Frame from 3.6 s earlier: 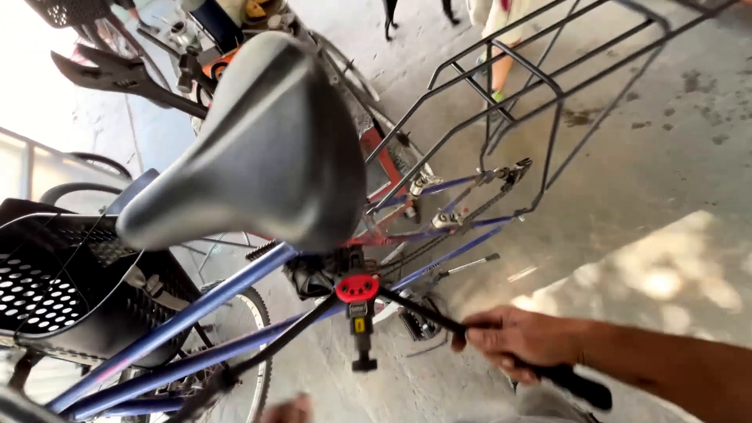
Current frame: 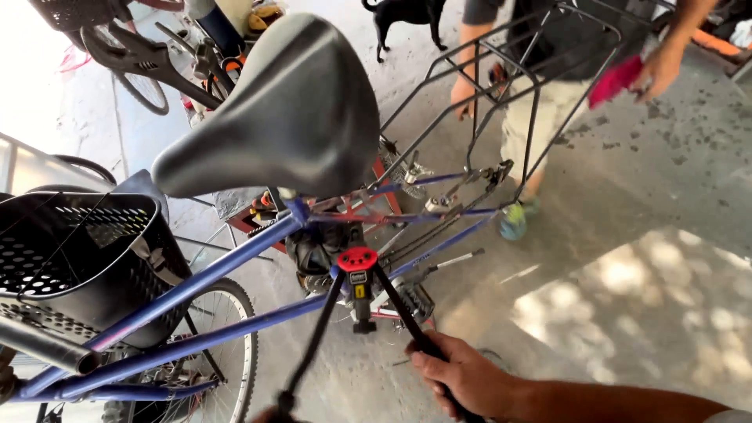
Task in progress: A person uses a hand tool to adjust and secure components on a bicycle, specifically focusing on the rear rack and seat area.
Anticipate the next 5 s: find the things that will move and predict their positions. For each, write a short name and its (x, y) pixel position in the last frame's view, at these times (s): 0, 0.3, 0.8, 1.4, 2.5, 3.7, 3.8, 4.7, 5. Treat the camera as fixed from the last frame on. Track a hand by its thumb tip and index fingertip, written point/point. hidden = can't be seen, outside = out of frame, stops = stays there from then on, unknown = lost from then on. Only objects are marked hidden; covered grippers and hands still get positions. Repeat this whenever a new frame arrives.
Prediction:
long-handled rivet tool with red head: (357, 260) (355, 266) (355, 270) (356, 267) (358, 268) (356, 271) (355, 275) (414, 258) (379, 276)
right hand: (414, 350)/(415, 356) (456, 307)/(448, 322) (460, 309)/(450, 322) (460, 313)/(454, 323) (462, 315)/(453, 324) (391, 345)/(384, 349) (381, 332)/(352, 346) (465, 386)/(434, 386) (371, 352)/(392, 354)

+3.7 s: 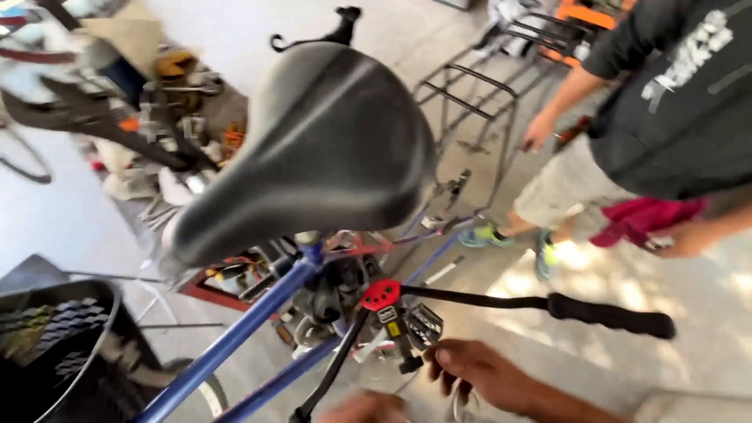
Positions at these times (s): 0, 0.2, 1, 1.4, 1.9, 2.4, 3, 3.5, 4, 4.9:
long-handled rivet tool with red head: (381, 295) (381, 299) (416, 273) (405, 294) (400, 295) (399, 298) (408, 299) (411, 295) (432, 294) (415, 300)
left hand: (384, 392)/(390, 388) (345, 349)/(347, 338) (462, 302)/(466, 299) (409, 306)/(422, 308) (402, 308)/(417, 301) (393, 310)/(413, 302) (395, 306)/(420, 304) (405, 306)/(426, 301) (440, 290)/(451, 279) (403, 302)/(430, 293)
right hand: (442, 358)/(430, 367) (422, 350)/(394, 374) (528, 373)/(495, 386) (421, 373)/(441, 368) (420, 370)/(446, 366) (430, 369)/(422, 391) (426, 368)/(441, 374) (446, 371)/(434, 385) (489, 364)/(462, 369) (438, 375)/(444, 377)

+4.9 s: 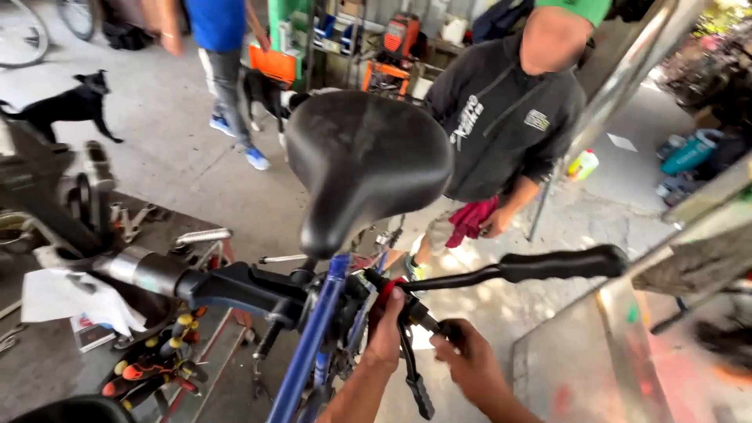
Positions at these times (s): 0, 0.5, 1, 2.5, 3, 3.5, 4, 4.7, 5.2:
right hand: (440, 325)/(438, 333) (439, 323)/(434, 345) (440, 326)/(437, 337) (434, 334)/(432, 355) (434, 337)/(440, 345) (429, 346)/(441, 331) (431, 339)/(441, 327) (435, 351)/(442, 334) (419, 422)/(415, 408)

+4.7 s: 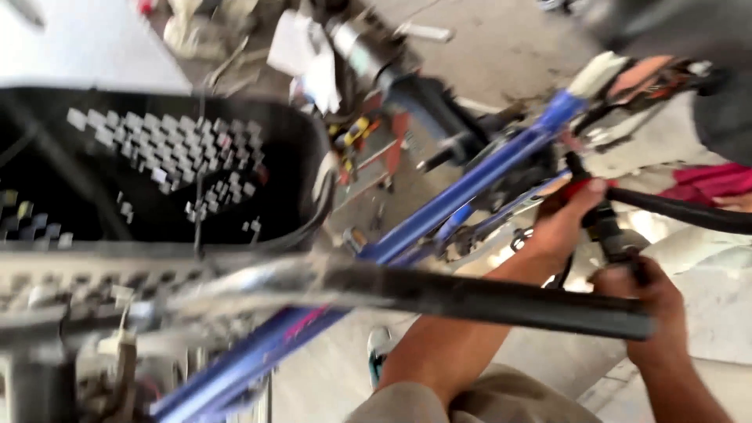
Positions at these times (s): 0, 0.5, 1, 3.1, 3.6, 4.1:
long-handled rivet tool with red head: (586, 192) (580, 189) (597, 185) (586, 365) (546, 366) (702, 170)
left hand: (596, 183)/(603, 185) (600, 182)/(608, 180) (604, 182)/(599, 189) (587, 368)/(584, 373) unknown
right hand: (602, 270)/(620, 262) (538, 315)/(540, 302) (595, 282)/(569, 295) (646, 329)/(648, 342) (662, 360)/(654, 349) outside

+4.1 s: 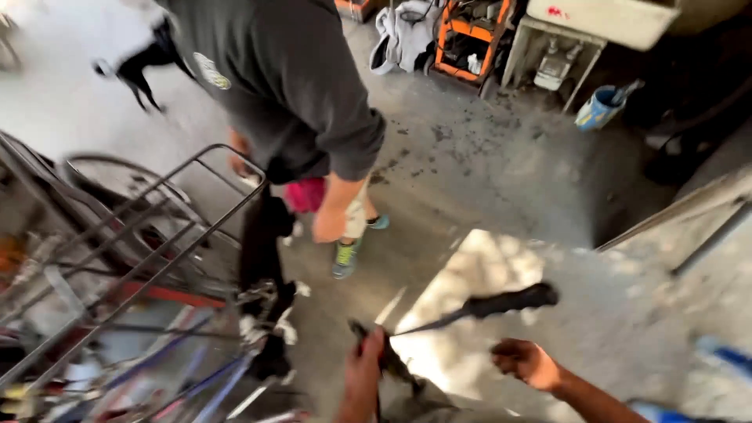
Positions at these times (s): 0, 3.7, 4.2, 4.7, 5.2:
long-handled rivet tool with red head: (376, 342) hidden hidden hidden (88, 146)

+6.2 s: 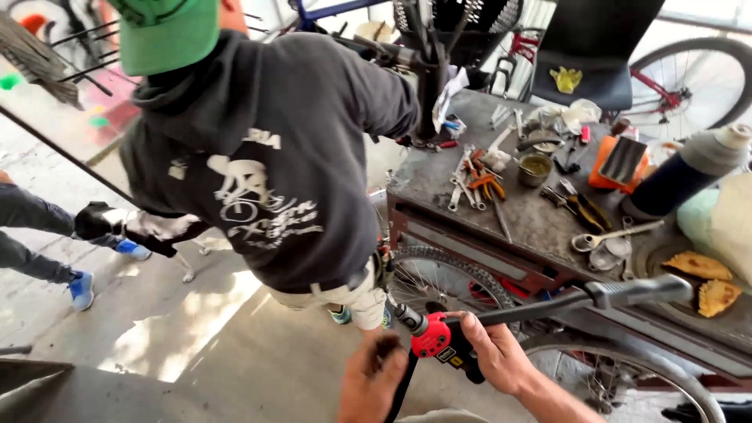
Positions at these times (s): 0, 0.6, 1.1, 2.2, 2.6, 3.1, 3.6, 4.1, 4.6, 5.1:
long-handled rivet tool with red head: (431, 336) (330, 353) (331, 303) (299, 71) (302, 57) (306, 61) stops
left hand: (404, 355)/(401, 342) (294, 332)/(296, 337) (302, 285)/(326, 281) (295, 58)/(309, 79) (298, 45)/(307, 67) (299, 48)/(311, 69) stops
right hand: (465, 315)/(433, 319) (363, 339)/(353, 332) (349, 290)/(346, 289) (321, 52)/(323, 60) (318, 26)/(322, 46) (305, 45)/(322, 46) (315, 89)/(329, 75) (327, 58)/(315, 90) (329, 58)/(325, 87) (327, 63)/(318, 88)

